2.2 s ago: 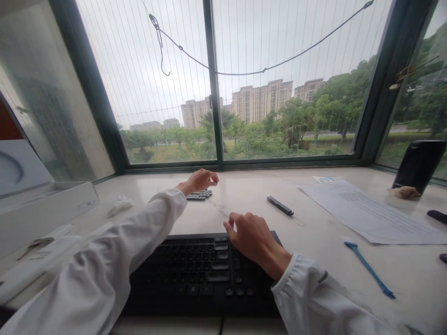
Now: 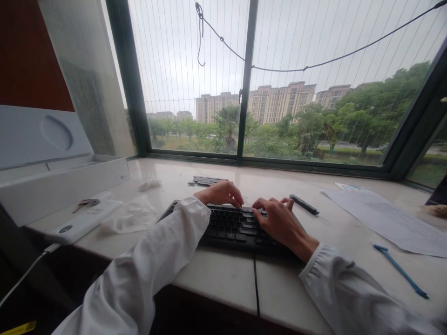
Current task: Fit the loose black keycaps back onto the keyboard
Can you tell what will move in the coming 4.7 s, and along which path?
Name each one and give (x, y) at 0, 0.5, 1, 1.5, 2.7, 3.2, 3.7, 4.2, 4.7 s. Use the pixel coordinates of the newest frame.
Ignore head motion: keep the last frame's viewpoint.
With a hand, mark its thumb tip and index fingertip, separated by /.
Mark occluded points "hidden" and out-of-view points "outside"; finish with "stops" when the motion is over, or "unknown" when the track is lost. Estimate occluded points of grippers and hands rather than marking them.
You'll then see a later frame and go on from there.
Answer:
right hand: (255, 208)/(253, 210) (253, 210)/(250, 213) (252, 211)/(249, 214) (248, 214)/(239, 213) (243, 211)/(241, 218) (241, 212)/(244, 217) (242, 209)/(245, 216) (241, 210)/(244, 218) (241, 210)/(245, 220)

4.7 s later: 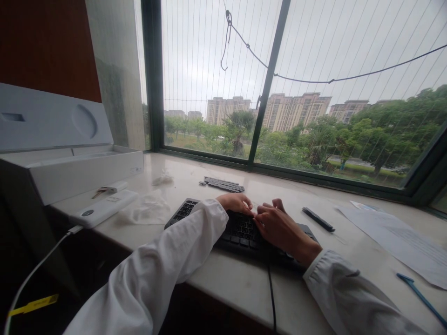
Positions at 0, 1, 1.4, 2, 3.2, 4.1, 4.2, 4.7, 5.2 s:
small black keycap: hidden hidden hidden hidden (253, 214) (250, 232) (251, 232) (250, 231) (248, 223)
left hand: (254, 218)/(249, 212) (247, 203)/(243, 202) (232, 191)/(231, 191) (239, 191)/(239, 189) (253, 221)/(255, 214) (248, 243)/(255, 236) (248, 243)/(255, 236) (250, 241)/(258, 234) (255, 217)/(245, 224)
right hand: (256, 217)/(258, 227) (259, 212)/(261, 221) (256, 215)/(258, 222) (267, 207)/(266, 211) (263, 207)/(264, 215) (261, 211)/(265, 219) (261, 212)/(265, 220) (262, 210)/(265, 218) (251, 227)/(255, 230)

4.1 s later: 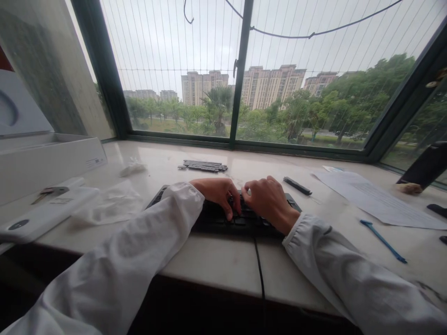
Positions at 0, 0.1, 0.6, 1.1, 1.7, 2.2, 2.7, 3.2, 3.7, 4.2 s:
left hand: (234, 221)/(240, 213) (234, 221)/(241, 212) (235, 218)/(243, 210) (239, 194)/(230, 202) (236, 191)/(228, 197) (235, 191)/(228, 197) (235, 191)/(229, 197) (235, 191)/(228, 197) (235, 189)/(226, 195) (237, 202)/(228, 205)
right hand: (245, 187)/(249, 194) (245, 188)/(249, 195) (245, 186)/(250, 193) (235, 204)/(240, 206) (237, 214)/(236, 212) (233, 214)/(233, 211) (236, 214)/(235, 212) (235, 214)/(235, 215) (240, 213)/(236, 217) (236, 216)/(235, 213)

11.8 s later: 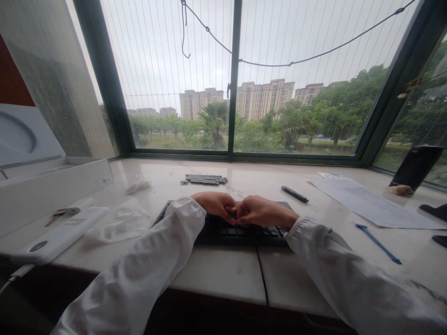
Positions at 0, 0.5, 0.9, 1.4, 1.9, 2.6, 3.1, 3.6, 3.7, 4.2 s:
left hand: (237, 229)/(230, 217) (235, 228)/(228, 222) (234, 228)/(226, 216) (216, 189)/(213, 190) (211, 186)/(210, 184) (220, 184)/(218, 183) (221, 184)/(219, 183) (220, 187)/(218, 186) (221, 187)/(218, 187) (228, 196)/(225, 196)
right hand: (238, 224)/(240, 226) (238, 224)/(244, 227) (239, 227)/(240, 226) (236, 223)/(235, 223) (242, 201)/(239, 202) (241, 204)/(237, 202) (241, 201)/(237, 201) (241, 201)/(238, 200) (241, 201)/(238, 200) (243, 198)/(240, 198)

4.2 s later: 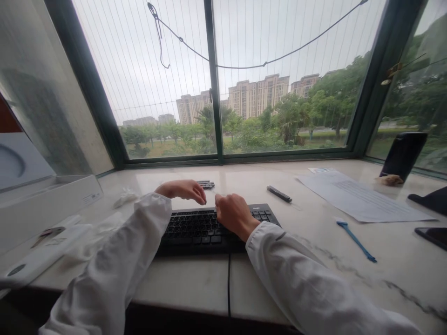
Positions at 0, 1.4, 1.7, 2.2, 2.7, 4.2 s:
small black keycap: hidden (205, 231) (205, 231) (204, 228) (204, 229) (203, 218)
left hand: (205, 204)/(205, 203) (202, 237)/(208, 230) (204, 236)/(208, 229) (202, 237)/(200, 222) (203, 238)/(202, 227) (202, 228)/(194, 215)
right hand: (219, 204)/(219, 204) (214, 211)/(216, 210) (213, 216)/(214, 215) (203, 233)/(209, 230) (206, 233)/(210, 235) (206, 224)/(209, 225)

